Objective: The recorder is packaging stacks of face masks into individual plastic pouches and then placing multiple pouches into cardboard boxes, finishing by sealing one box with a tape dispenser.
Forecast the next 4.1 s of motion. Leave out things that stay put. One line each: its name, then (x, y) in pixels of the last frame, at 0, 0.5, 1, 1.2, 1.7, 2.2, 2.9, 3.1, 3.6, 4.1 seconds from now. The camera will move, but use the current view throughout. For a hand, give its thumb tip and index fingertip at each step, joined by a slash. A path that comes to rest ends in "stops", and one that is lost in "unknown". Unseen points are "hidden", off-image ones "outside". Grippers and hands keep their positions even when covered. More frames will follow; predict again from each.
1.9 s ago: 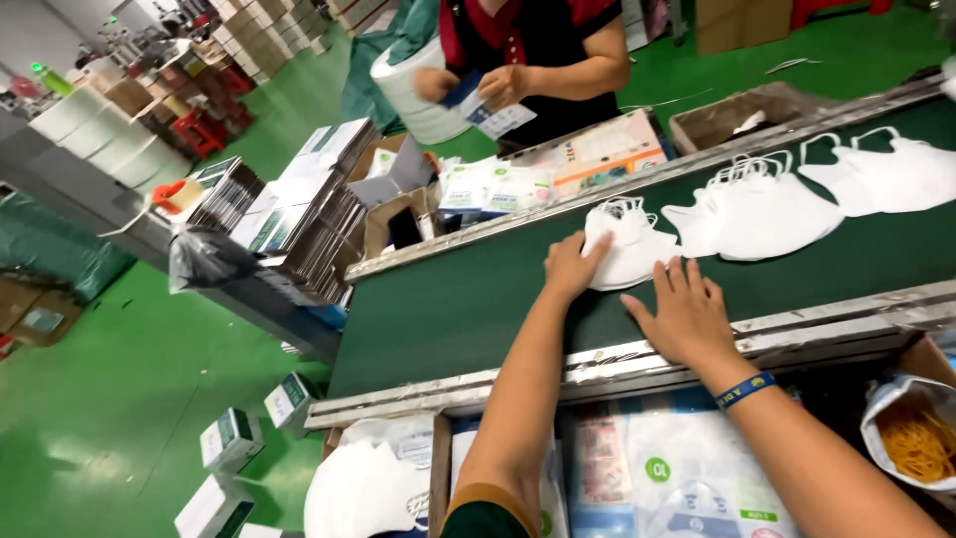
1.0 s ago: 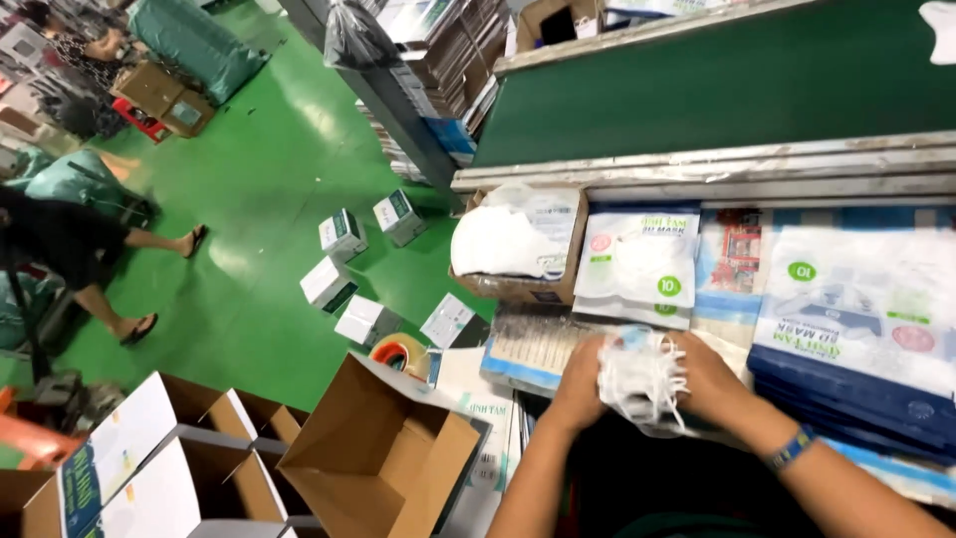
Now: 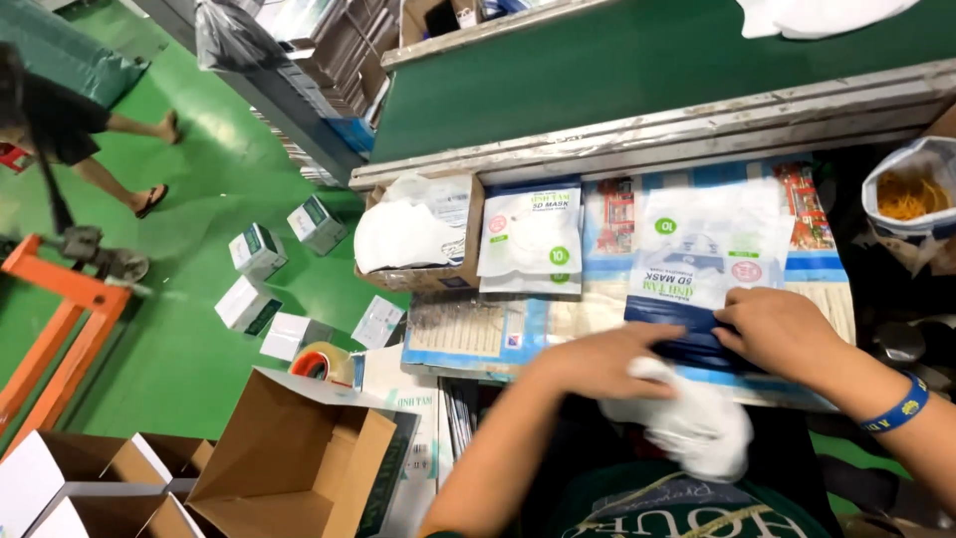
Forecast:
stack of white face masks: (695, 423) (733, 417) (729, 433) (725, 438) (677, 331) (653, 298) hidden hidden hidden hidden
white and blue mask pouch: (705, 269) (705, 269) (711, 278) (708, 272) (710, 253) (730, 257) (726, 459) (705, 423) (608, 352) (545, 243)
left hand: (662, 400)/(668, 359) (720, 423)/(719, 395) (709, 428)/(716, 403) (712, 431)/(714, 404) (649, 318)/(669, 293) (658, 309)/(667, 293) (717, 489)/(723, 488) (671, 428)/(666, 384) (575, 281)/(562, 272) (580, 217)/(553, 178)
right hand: (722, 341)/(720, 323) (732, 326)/(728, 316) (729, 327)/(736, 320) (727, 307)/(723, 290) (720, 291)/(703, 281) (675, 323)/(671, 276) (720, 461)/(691, 421) (716, 425)/(699, 405) (636, 276)/(634, 273) (658, 99)/(668, 90)

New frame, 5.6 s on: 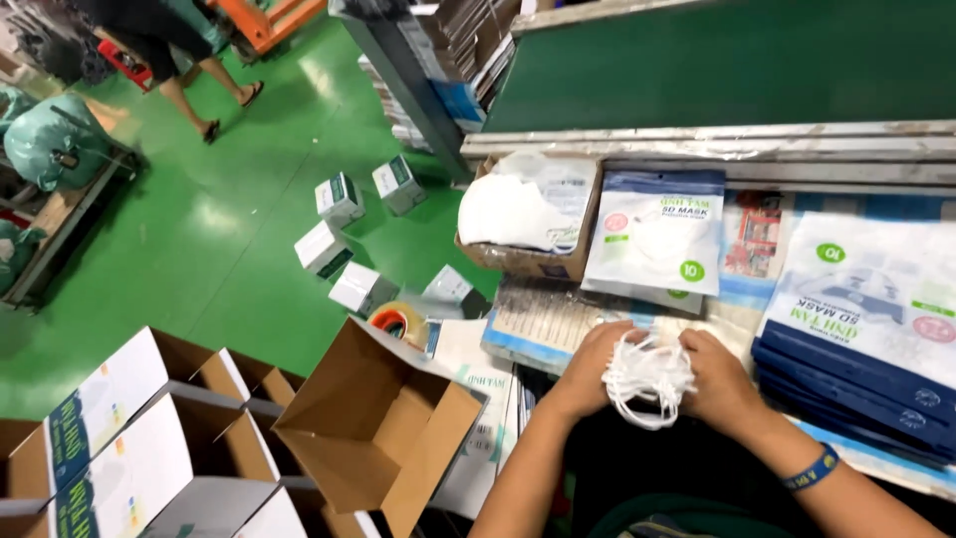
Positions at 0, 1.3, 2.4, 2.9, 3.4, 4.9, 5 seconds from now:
stack of white face masks: (647, 374) (881, 475) (813, 335) hidden hidden hidden hidden
white and blue mask pouch: (866, 309) (868, 295) (948, 343) (861, 399) (794, 442) (660, 217) (660, 219)
stack of filled mask pouches: (648, 291) (648, 291) (648, 291) (648, 291) (648, 291) (648, 291) (647, 253)
left hand: (644, 374)/(641, 336) (812, 463)/(811, 437) (771, 337)/(783, 328) (787, 460)/(785, 452) (768, 427)/(747, 416) (660, 238)/(625, 198) (660, 245)/(624, 206)
right hand: (656, 390)/(668, 358) (843, 355)/(832, 319) (803, 346)/(813, 301) (818, 396)/(800, 367) (820, 415)/(816, 402) (682, 198)/(710, 203) (671, 205)/(681, 218)

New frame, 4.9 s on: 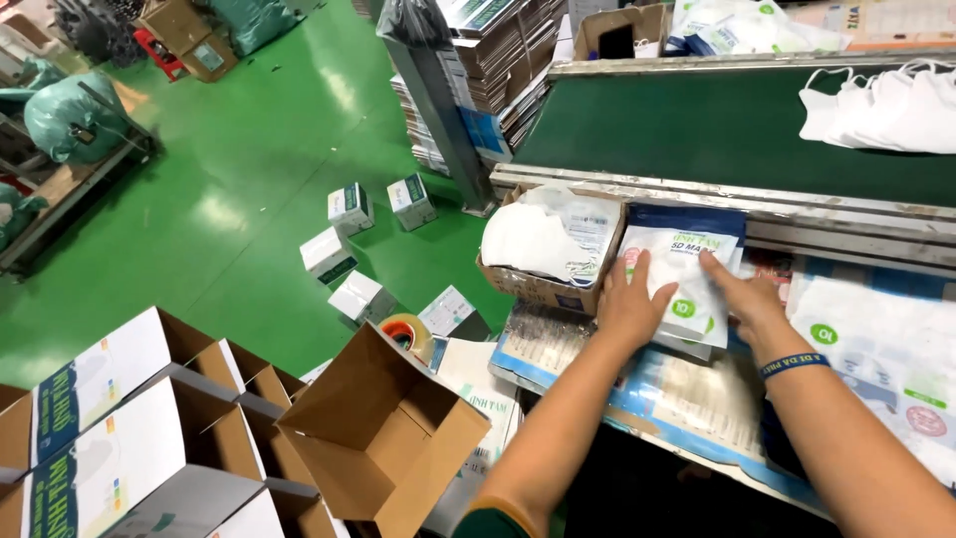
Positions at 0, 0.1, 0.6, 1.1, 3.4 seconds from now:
white and blue mask pouch: (680, 273) (680, 275) (668, 355) (606, 411) hidden
stack of filled mask pouches: (680, 336) (677, 308) (664, 339) (620, 438) hidden
left hand: (678, 293)/(647, 251) (678, 300)/(645, 258) (638, 376)/(585, 288) (585, 412)/(592, 353) (713, 178)/(686, 153)
right hand: (701, 257)/(726, 265) (691, 263)/(697, 276) (685, 391)/(683, 345) (621, 459)/(630, 354) (856, 249)/(874, 252)

